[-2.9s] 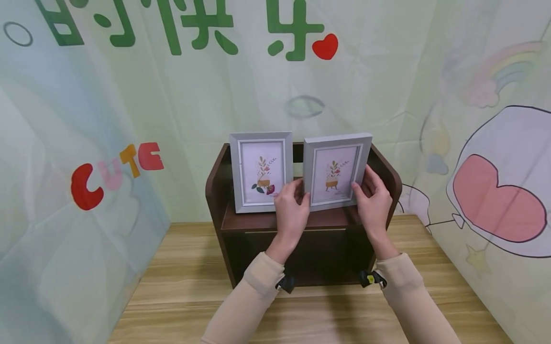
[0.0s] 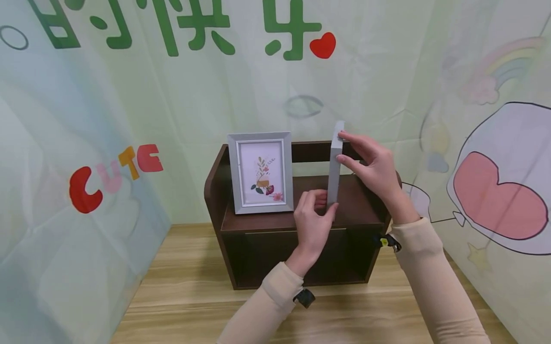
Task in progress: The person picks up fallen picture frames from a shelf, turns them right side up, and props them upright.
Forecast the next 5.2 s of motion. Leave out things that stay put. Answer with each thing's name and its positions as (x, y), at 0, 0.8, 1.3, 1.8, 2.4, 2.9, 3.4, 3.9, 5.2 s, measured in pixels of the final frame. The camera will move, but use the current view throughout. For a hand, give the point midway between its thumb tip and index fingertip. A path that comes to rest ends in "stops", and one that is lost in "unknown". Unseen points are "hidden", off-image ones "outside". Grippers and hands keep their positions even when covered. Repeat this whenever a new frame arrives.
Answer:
left hand: (322, 198) (330, 201) (331, 201) (325, 202) (326, 203) (322, 202) (314, 202) (305, 200) (294, 200)
right hand: (329, 149) (333, 148) (334, 147) (334, 147) (333, 147) (333, 147) (331, 147) (326, 148) (313, 152)

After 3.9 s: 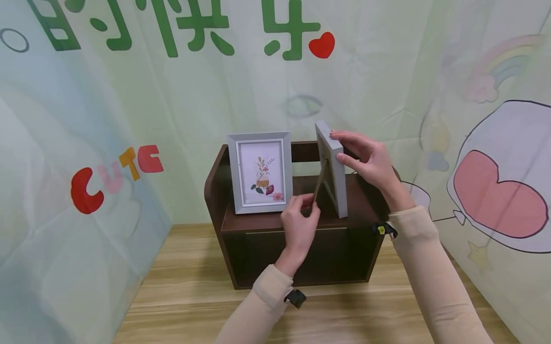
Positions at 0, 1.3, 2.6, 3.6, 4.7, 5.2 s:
left hand: (305, 199) (294, 200) (323, 190) (315, 190) (298, 181) (298, 179)
right hand: (326, 148) (312, 151) (312, 152) (319, 154) (340, 162) (346, 168)

